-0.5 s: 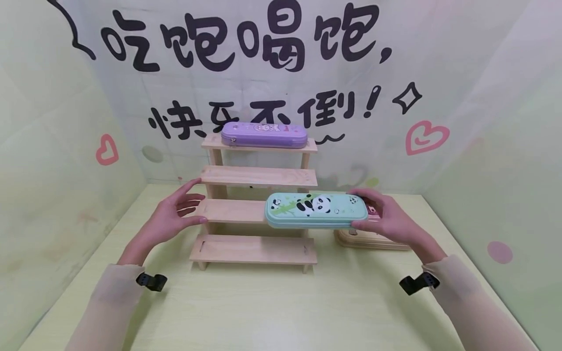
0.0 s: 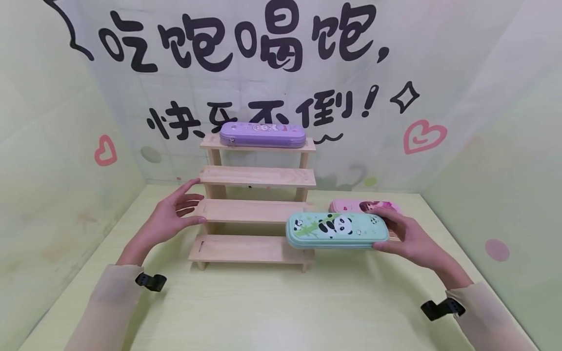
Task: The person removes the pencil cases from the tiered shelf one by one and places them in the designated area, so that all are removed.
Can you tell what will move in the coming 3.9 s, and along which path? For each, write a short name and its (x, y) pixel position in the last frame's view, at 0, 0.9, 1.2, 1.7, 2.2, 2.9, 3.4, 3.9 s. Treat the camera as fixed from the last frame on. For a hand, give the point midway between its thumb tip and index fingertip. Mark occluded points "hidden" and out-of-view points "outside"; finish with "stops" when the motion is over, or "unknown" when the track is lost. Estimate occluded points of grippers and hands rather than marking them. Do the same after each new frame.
mint green panda pencil case: (337, 230) (370, 250) (381, 257) stops
right hand: (372, 229) (405, 250) (415, 259) (422, 262) (421, 261) stops

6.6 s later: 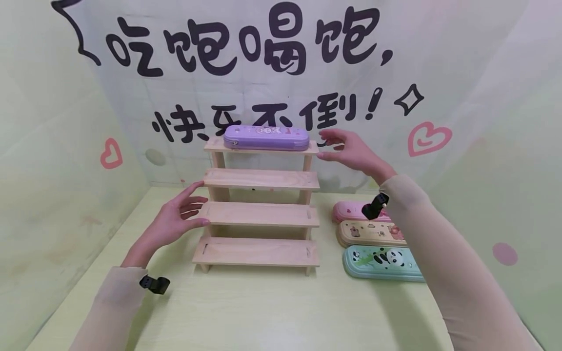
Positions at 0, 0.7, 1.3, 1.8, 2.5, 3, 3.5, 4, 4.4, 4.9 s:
purple cartoon pencil case: (266, 137) (266, 137) (271, 139) (272, 139) (282, 141) (295, 150) (309, 166) (320, 183) (333, 200) (364, 225)
right hand: (320, 144) (299, 135) (305, 139) (304, 138) (314, 140) (327, 149) (344, 165) (357, 183) (370, 201) (405, 229)

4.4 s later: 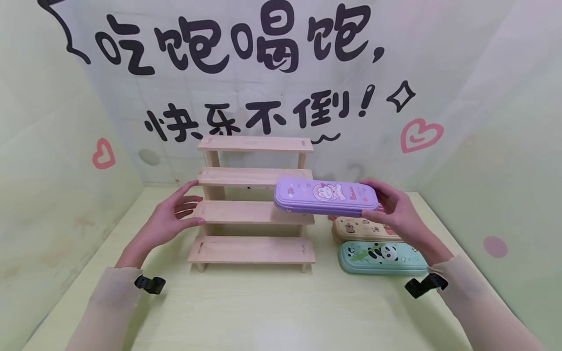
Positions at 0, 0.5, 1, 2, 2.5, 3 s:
purple cartoon pencil case: (327, 197) (358, 221) (380, 262) (403, 293) stops
right hand: (364, 197) (397, 224) (424, 267) (447, 294) (444, 291) (440, 292)

